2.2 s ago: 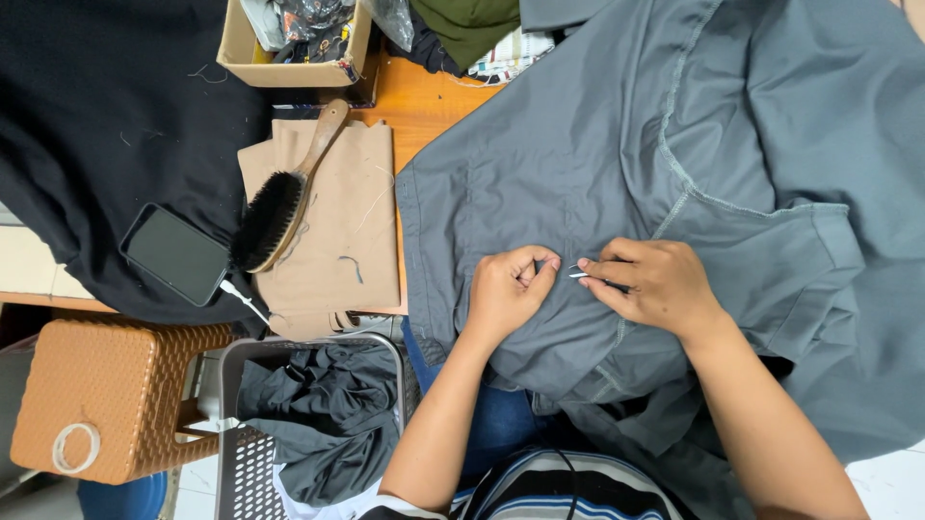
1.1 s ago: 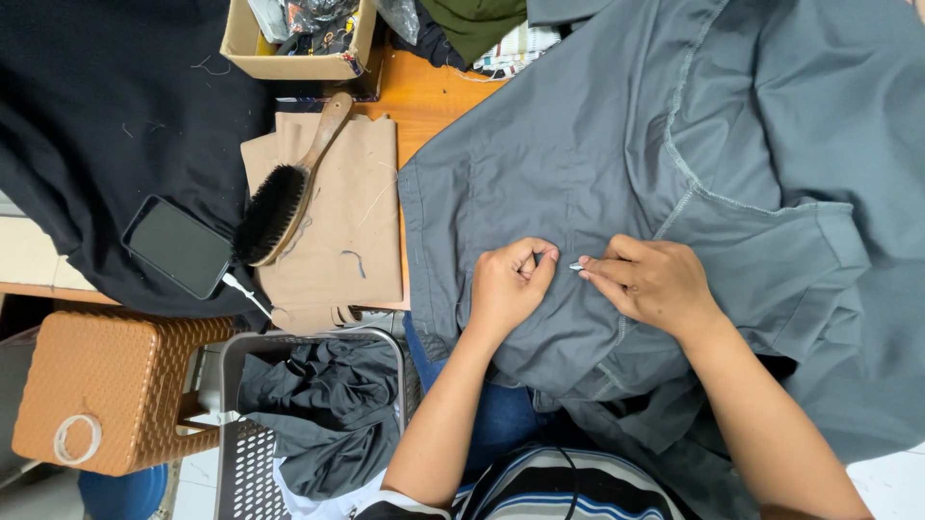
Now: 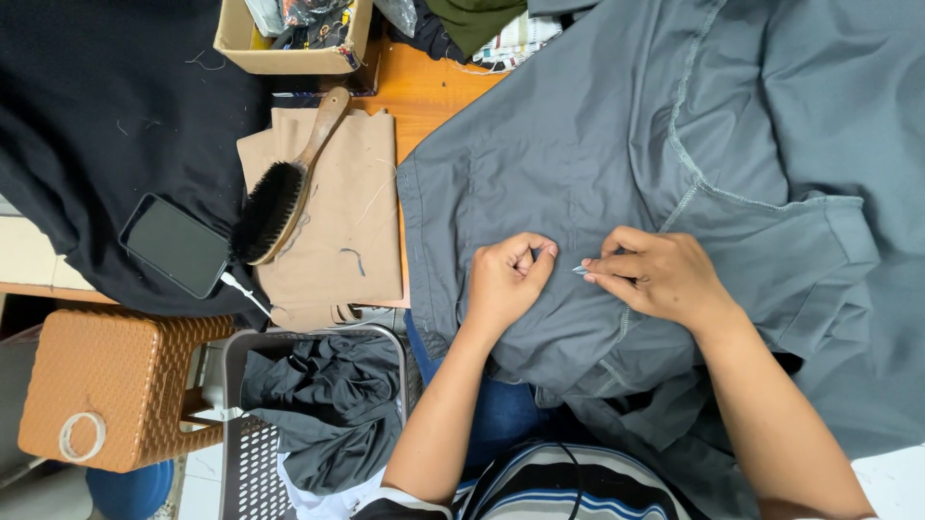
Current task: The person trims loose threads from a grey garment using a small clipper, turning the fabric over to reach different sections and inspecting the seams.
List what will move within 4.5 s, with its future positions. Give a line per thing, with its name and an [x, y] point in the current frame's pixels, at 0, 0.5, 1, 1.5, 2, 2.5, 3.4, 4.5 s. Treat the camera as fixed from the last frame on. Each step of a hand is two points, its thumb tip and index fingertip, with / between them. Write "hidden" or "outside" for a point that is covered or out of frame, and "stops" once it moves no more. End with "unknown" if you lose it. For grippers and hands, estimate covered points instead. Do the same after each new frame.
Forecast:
grey garment: [688, 196] [691, 197] [689, 197] [690, 197] [689, 197] [687, 199] [695, 210] [703, 208]
small black thread clipper: [601, 273] [630, 261] [624, 271] [605, 272] [607, 270] [650, 242] [686, 248] [681, 250]
left hand: [546, 251]/[549, 252] [566, 267]/[573, 261] [566, 268]/[574, 263] [567, 268]/[572, 262] [565, 263]/[570, 255] [376, 257]/[386, 259] [553, 290]/[551, 277] [536, 287]/[541, 296]
right hand: [593, 273]/[594, 277] [600, 260]/[599, 251] [599, 271]/[599, 264] [592, 271]/[596, 275] [595, 268]/[592, 273] [620, 242]/[616, 225] [661, 248]/[654, 240] [655, 253]/[651, 243]

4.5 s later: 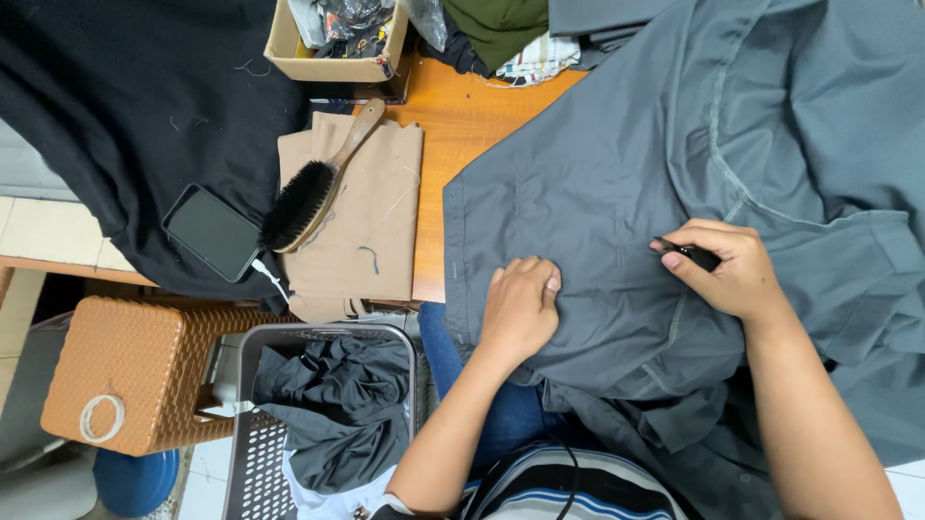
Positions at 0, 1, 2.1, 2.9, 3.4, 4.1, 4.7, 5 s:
grey garment: [708, 212] [696, 208] [675, 204] [661, 200] [658, 201] [656, 200] [624, 216] [623, 220]
small black thread clipper: [687, 253] [595, 296] [569, 299] [545, 276] [541, 295] [574, 294] [531, 336] [530, 330]
left hand: [548, 283]/[552, 293] [553, 300]/[553, 290] [501, 291]/[500, 276] [508, 288]/[510, 286] [507, 291]/[505, 291] [504, 291]/[505, 280] [495, 311]/[496, 301] [498, 307]/[499, 300]
right hand: [662, 255]/[659, 246] [584, 294]/[585, 292] [556, 297]/[551, 287] [528, 275]/[521, 266] [530, 288]/[528, 293] [556, 296]/[551, 270] [518, 332]/[519, 320] [518, 325]/[520, 314]

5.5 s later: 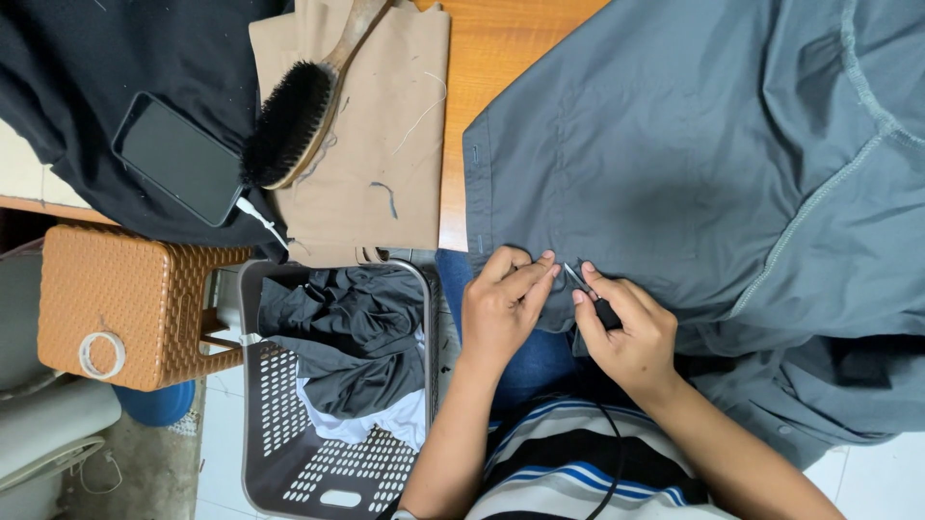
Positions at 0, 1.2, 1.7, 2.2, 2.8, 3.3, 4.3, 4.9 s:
small black thread clipper: [593, 296] [592, 298] [607, 304] [601, 306] [592, 301] [592, 303] [617, 306] [600, 309]
right hand: [578, 289]/[581, 275] [579, 288]/[575, 275] [592, 295]/[598, 277] [586, 298]/[589, 280] [579, 293]/[577, 279] [578, 294]/[576, 279] [595, 296]/[606, 275] [580, 301]/[586, 286]

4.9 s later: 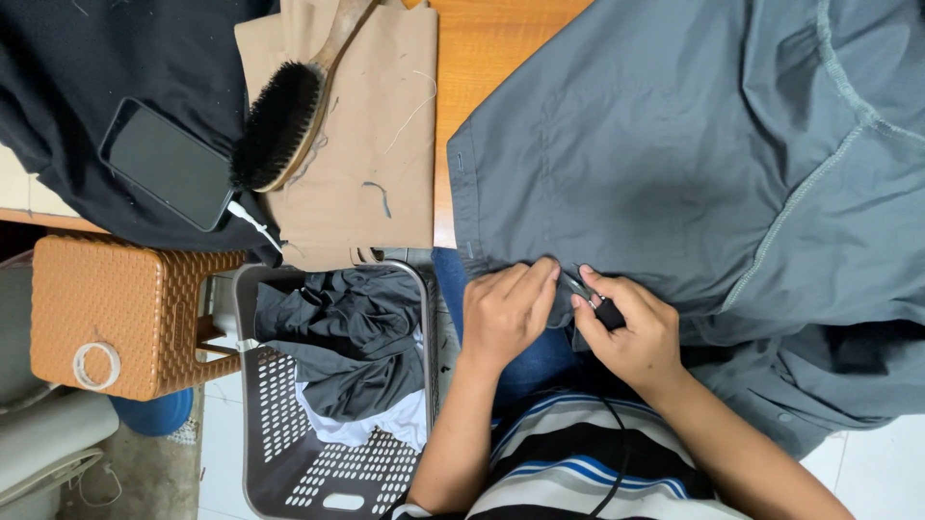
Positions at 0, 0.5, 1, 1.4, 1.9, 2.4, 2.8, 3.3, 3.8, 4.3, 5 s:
small black thread clipper: [596, 300] [578, 297] [571, 292] [575, 294] [585, 303] [595, 311] [593, 312] hidden hidden hidden hidden
left hand: [551, 268]/[562, 259] [542, 268]/[549, 266] [543, 271]/[545, 269] [544, 278]/[543, 277] [539, 281]/[539, 282] [548, 275]/[541, 269] [540, 275]/[547, 276] [539, 279]/[542, 281] stops
right hand: [576, 293]/[581, 278] [569, 293]/[565, 291] [568, 290]/[559, 291] [570, 291]/[560, 289] [580, 288]/[567, 284] [576, 291]/[572, 277] [574, 293]/[571, 277] [568, 294]/[558, 285] [562, 294]/[555, 289] [577, 296]/[564, 288] [564, 296]/[556, 289]

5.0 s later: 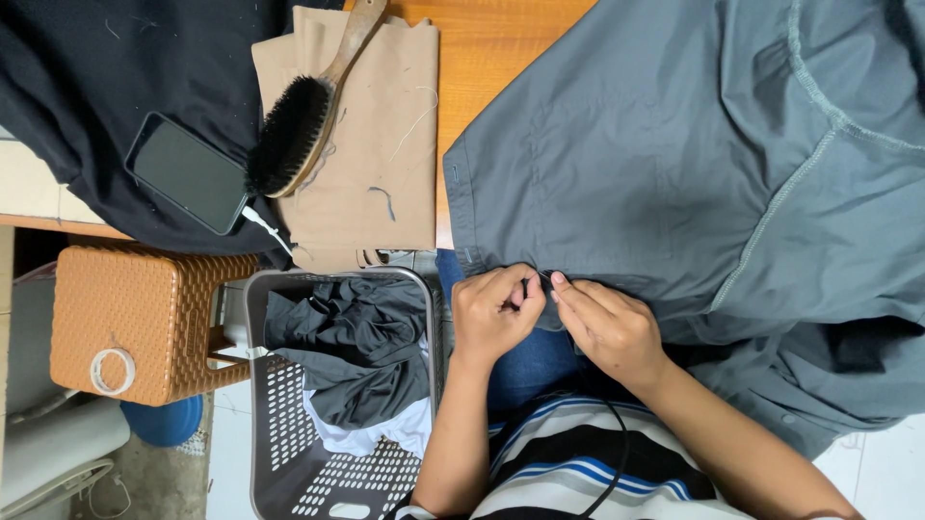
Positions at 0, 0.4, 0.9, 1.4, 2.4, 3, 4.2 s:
grey garment: [721, 163] [720, 162] [720, 162] [746, 159] [853, 68] [780, 58] [792, 52]
small black thread clipper: hidden hidden hidden [704, 246] [653, 100] [659, 81] [649, 118]
left hand: [531, 276]/[534, 278] [533, 276]/[535, 278] [532, 279]/[534, 284] [544, 265]/[551, 225] [674, 41]/outside [666, 39]/outside [669, 37]/outside
right hand: [560, 291]/[552, 284] [556, 289]/[547, 284] [558, 289]/[552, 286] [679, 242]/[717, 200] [621, 154]/[648, 99] [624, 118]/[659, 95] [629, 125]/[644, 121]

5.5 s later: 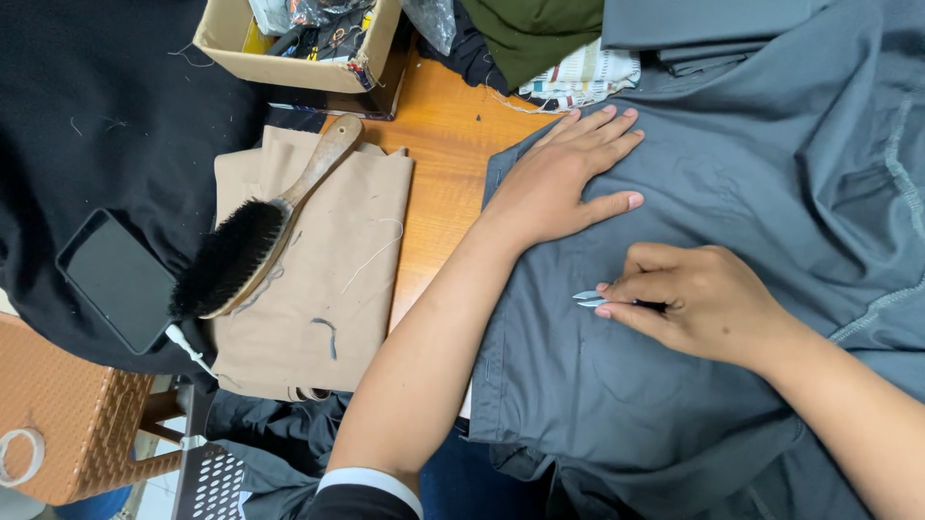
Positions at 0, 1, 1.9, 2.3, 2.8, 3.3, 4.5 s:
grey garment: [759, 257] [759, 257] [759, 257] [759, 257] [759, 257] [759, 257] [894, 492]
small black thread clipper: [614, 300] [624, 292] [626, 295] [627, 298] [628, 295] [696, 293] outside
left hand: [638, 200]/[644, 133] [639, 200]/[645, 132] [638, 199]/[643, 132] [639, 199]/[644, 132] [638, 199]/[643, 133] [640, 198]/[645, 130] [601, 456]/[640, 408]
right hand: [603, 310]/[604, 300] [604, 307]/[609, 292] [611, 305]/[614, 292] [610, 308]/[614, 294] [612, 306]/[613, 291] [662, 309]/[677, 263] outside/[652, 500]

